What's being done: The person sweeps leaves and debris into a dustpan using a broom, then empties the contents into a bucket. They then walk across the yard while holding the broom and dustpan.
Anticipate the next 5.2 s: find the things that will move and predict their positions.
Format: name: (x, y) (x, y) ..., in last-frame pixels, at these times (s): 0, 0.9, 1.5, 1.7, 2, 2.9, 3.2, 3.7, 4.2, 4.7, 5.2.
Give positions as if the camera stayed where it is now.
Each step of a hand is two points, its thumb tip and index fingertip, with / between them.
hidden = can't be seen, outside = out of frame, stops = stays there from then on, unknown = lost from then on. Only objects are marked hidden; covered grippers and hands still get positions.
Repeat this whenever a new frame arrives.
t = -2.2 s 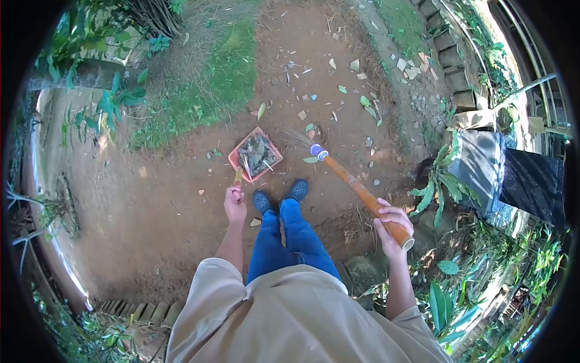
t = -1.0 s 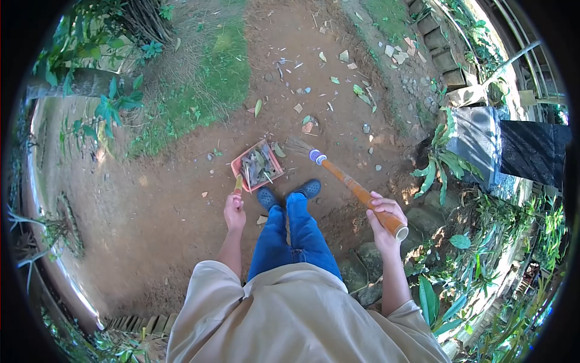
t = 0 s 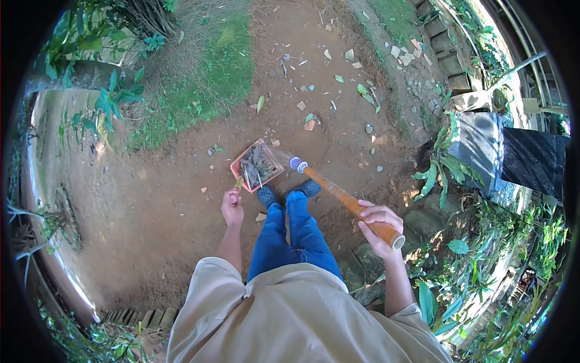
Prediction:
stick broom with orange handle: (330, 187) (315, 171) (296, 171) (297, 178) (309, 169) (304, 121) (310, 141) (313, 128) (299, 140) (286, 167) (312, 178)
red long-handled dustpan: (256, 166) (253, 160) (247, 160) (247, 161) (252, 159) (249, 145) (247, 143) (247, 144) (238, 149) (241, 162) (240, 164)
narrow yellow-green leaf: (261, 103) (261, 103) (261, 103) (261, 103) (261, 103) (261, 103) (250, 124) (253, 127) (250, 130) hidden hidden
left hand: (240, 198)/(236, 193) (237, 196)/(233, 191) (237, 200)/(233, 196) (237, 198)/(233, 194) (241, 196)/(236, 193) (243, 179)/(237, 177) (239, 179)/(234, 178) (237, 182)/(231, 180) (231, 194)/(226, 190) (231, 199)/(226, 195) (225, 207)/(221, 204)
right hand: (360, 224)/(367, 222) (339, 217)/(341, 216) (318, 221)/(318, 221) (325, 223)/(326, 223) (346, 214)/(352, 213) (327, 157)/(331, 157) (349, 176)/(354, 173) (345, 170)/(350, 169) (323, 183)/(324, 182) (318, 204)/(320, 203) (353, 220)/(361, 218)

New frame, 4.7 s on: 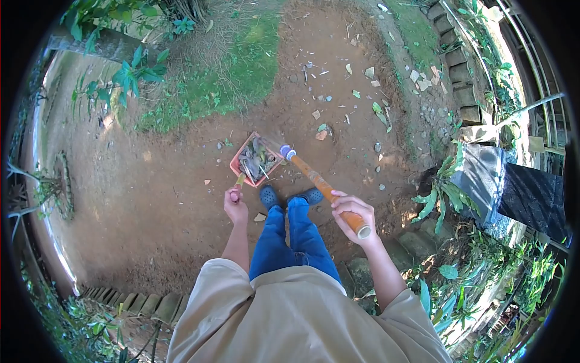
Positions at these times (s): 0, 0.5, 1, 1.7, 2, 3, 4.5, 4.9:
stick broom with orange handle: (310, 173) (335, 188) (360, 194) (298, 208) (263, 230) (253, 225) (321, 239) (404, 231)
red long-handled dustpan: (256, 161) (254, 163) (260, 172) (230, 183) (224, 186) (200, 202) (229, 185) (290, 163)
left hand: (240, 195)/(236, 191) (232, 203)/(229, 200) (231, 212)/(227, 210) (210, 213)/(207, 210) (208, 219)/(206, 216) (182, 232)/(179, 230) (204, 210)/(199, 207) (250, 182)/(247, 176)
right hand: (334, 213)/(337, 212) (366, 232)/(375, 230) (380, 226)/(388, 226) (307, 243)/(310, 243) (291, 261)/(296, 262) (269, 256)/(268, 258) (343, 267)/(352, 269) (415, 256)/(424, 257)

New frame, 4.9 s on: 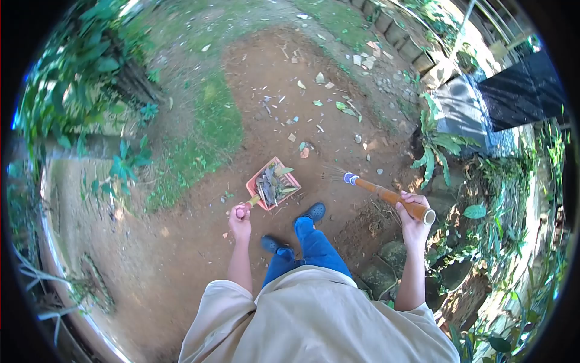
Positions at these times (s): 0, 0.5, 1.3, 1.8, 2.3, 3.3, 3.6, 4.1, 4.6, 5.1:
stick broom with orange handle: (375, 189) (429, 160) (397, 78) (372, 54) (369, 51) (392, 55) (389, 57) (372, 55) (362, 67) (368, 75)
red long-handled dustpan: (273, 184) (328, 142) (328, 81) (307, 70) (309, 73) (328, 90) (324, 107) (313, 136) (312, 141) (320, 143)
cluster of green leaves: (345, 108) (345, 108) (345, 108) (349, 24) (347, 33) (366, 42) (349, 49) (335, 64) (325, 78) (322, 105)
left hand: (248, 213)/(244, 208) (294, 155)/(292, 148) (298, 87)/(297, 81) (283, 80)/(281, 75) (282, 85)/(280, 79) (312, 116)/(307, 111) (314, 137)/(309, 134) (313, 164)/(309, 162) (321, 169)/(315, 168) (329, 170)/(324, 169)
right hand: (398, 205)/(406, 201) (443, 178)/(449, 175) (401, 95)/(404, 92) (384, 70)/(388, 66) (372, 67)/(372, 62) (405, 68)/(406, 64) (409, 65)/(412, 61) (391, 63)/(392, 59) (380, 71)/(381, 67) (392, 77)/(393, 71)

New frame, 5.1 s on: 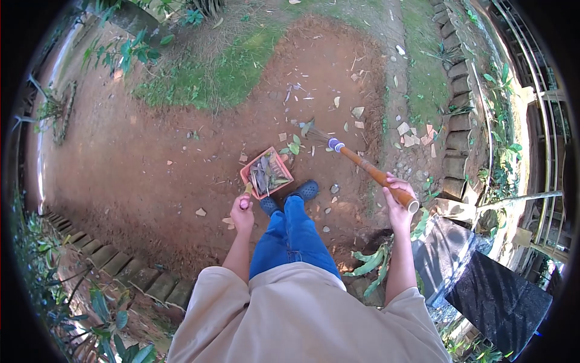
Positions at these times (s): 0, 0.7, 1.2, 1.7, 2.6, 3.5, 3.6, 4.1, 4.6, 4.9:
stick broom with orange handle: (362, 163) (366, 152) (378, 154) (329, 192) (298, 218) (290, 227) (288, 230) (294, 221) (281, 218) (276, 229)
red long-handled dustpan: (266, 173) (263, 174) (261, 177) (256, 186) (252, 190) (246, 191) (245, 192) (243, 195) (239, 198) (239, 198)
cluster of green leaves: (294, 145) (295, 152) (295, 152) (284, 159) (262, 184) (249, 181) (248, 186) (256, 181) (252, 184) (254, 189)
left hand: (251, 204)/(246, 198) (245, 199)/(242, 195) (236, 212)/(233, 208) (240, 214)/(237, 210) (243, 217)/(240, 212) (235, 218)/(233, 211) (233, 221)/(231, 214) (229, 222)/(226, 216) (223, 223)/(220, 216) (225, 220)/(219, 211)
right hand: (384, 189)/(391, 186) (384, 172)/(388, 169) (391, 169)/(394, 164) (351, 220)/(352, 216) (322, 246)/(321, 242) (312, 250)/(312, 248) (312, 256)/(313, 254) (312, 249)/(314, 246) (298, 246)/(297, 245) (302, 257)/(303, 256)

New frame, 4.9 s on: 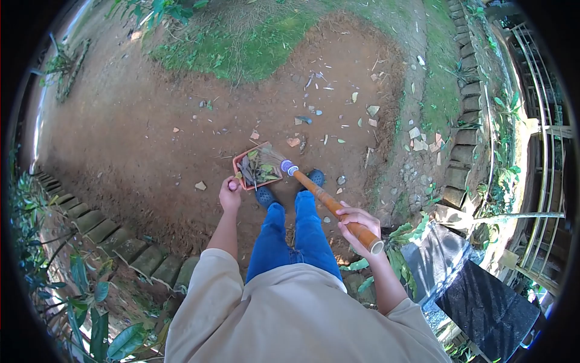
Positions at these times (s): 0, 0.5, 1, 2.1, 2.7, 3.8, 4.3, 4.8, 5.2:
stick broom with orange handle: (317, 191) (320, 175) (330, 183) (386, 143) (377, 154) (409, 172) (405, 176) (404, 163) (400, 175)
red long-handled dustpan: (257, 167) (257, 166) (257, 165) (278, 146) (289, 132) (308, 140) (314, 138) stops
left hand: (239, 188)/(233, 179) (239, 189)/(234, 180) (240, 189)/(235, 181) (253, 178)/(247, 171) (270, 157)/(264, 150) (286, 160)/(282, 152) (295, 153)/(292, 144) stops
right hand: (341, 224)/(343, 222) (334, 208)/(336, 205) (353, 215)/(357, 212) (404, 167)/(409, 166) (397, 177)/(401, 175) (414, 194)/(418, 193) (423, 203)/(428, 202) (410, 189)/(414, 188) (415, 204)/(420, 203)

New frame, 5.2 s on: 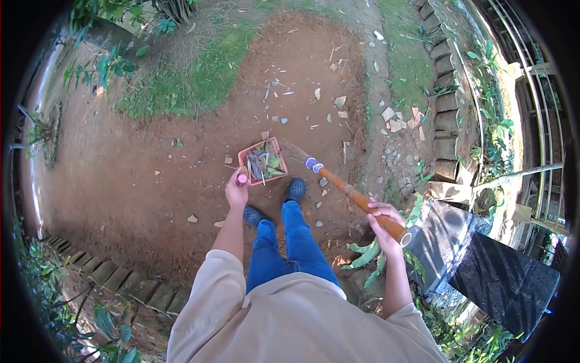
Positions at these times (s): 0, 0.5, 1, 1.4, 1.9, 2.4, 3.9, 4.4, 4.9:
stick broom with orange handle: (344, 187) (358, 185) (378, 158) (288, 107) (89, 133) (45, 145) hidden hidden hidden
red long-handled dustpan: (263, 162) (260, 164) (225, 173) (157, 195) (99, 212) (74, 218) (29, 200) (22, 193) (20, 196)
left hand: (248, 179)/(243, 170) (244, 185)/(237, 176) (192, 199)/(182, 193) (131, 230)/(121, 232) (92, 240)/(87, 244) (75, 247)/(74, 253) (31, 211)/(30, 214) (22, 204)/(22, 207) (21, 207)/(21, 209)
right hand: (369, 215)/(374, 213) (389, 212)/(397, 209) (415, 169)/(424, 164) (330, 111)/(339, 86) (96, 111)/(88, 92) (45, 132)/(41, 122) unknown

